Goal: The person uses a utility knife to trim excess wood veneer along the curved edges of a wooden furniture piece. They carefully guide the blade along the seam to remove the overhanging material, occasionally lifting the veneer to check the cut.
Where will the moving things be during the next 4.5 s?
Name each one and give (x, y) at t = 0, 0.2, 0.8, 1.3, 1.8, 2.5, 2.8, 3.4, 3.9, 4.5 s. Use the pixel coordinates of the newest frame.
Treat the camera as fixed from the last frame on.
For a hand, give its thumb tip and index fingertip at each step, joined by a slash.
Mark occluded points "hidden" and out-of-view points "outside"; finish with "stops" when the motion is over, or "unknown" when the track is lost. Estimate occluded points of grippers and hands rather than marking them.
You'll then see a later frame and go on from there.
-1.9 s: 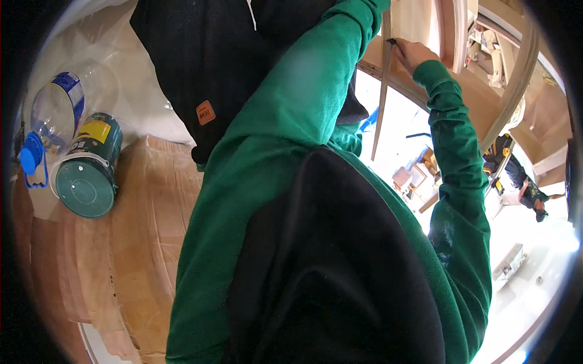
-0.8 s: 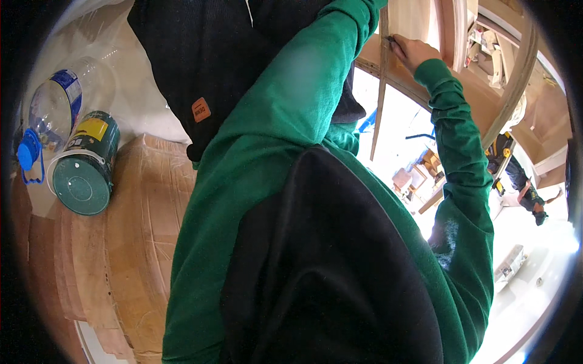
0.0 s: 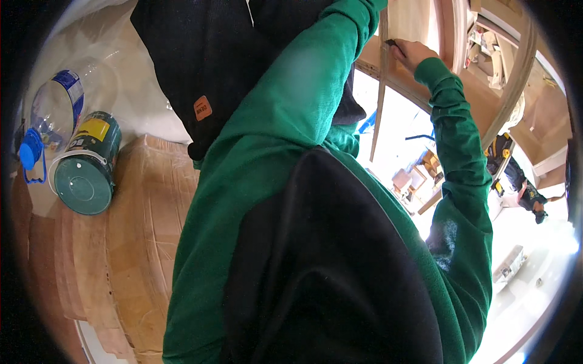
yellow utility knife: (391, 42) (389, 41) (389, 45) (394, 58) (357, 133) (356, 103) (350, 97) (343, 91) (347, 93) (369, 106)
left hand: outside outside outside outside outside outside outside outside outside (378, 45)/(391, 33)
right hand: (392, 47)/(394, 46) (390, 46)/(391, 44) (389, 48)/(393, 49) (395, 63)/(401, 64) (345, 136)/(336, 139) (359, 88)/(341, 92) (352, 80)/(334, 79) (344, 73)/(324, 75) (347, 77)/(336, 88) (370, 94)/(352, 106)

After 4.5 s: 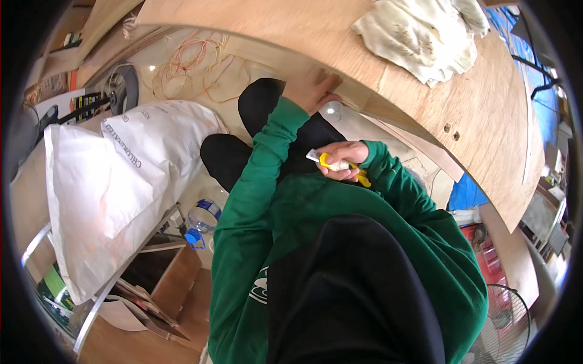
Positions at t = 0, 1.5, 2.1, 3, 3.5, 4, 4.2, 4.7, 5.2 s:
yellow utility knife: (339, 166) (358, 79) stops
left hand: (337, 98)/(332, 80) (322, 44)/(322, 38) (323, 43)/(322, 39) (319, 44)/(315, 37) stops
right hand: (326, 160)/(324, 175) (360, 82)/(364, 75) (360, 83)/(364, 75) (360, 83)/(363, 73) (357, 82)/(363, 73) (356, 83)/(361, 74) (358, 80)/(362, 72) (358, 82)/(366, 73) (359, 81)/(367, 75)

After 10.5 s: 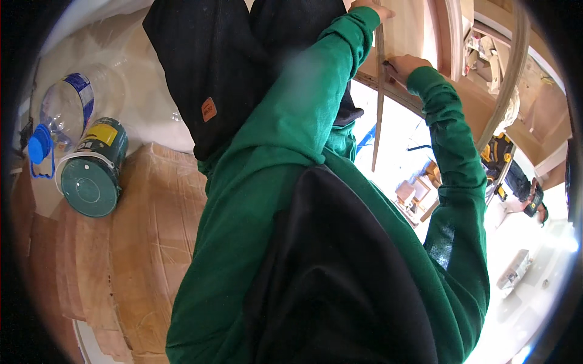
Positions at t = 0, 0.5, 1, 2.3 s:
yellow utility knife: (387, 63) (356, 150) (342, 139) (325, 138)
left hand: (392, 12)/(385, 4) (391, 56)/(407, 24) (358, 33)/(385, 30) (346, 15)/(389, 9)
right hand: (390, 68)/(395, 69) (344, 139)/(336, 149) (352, 113)/(342, 112) (328, 135)/(325, 134)

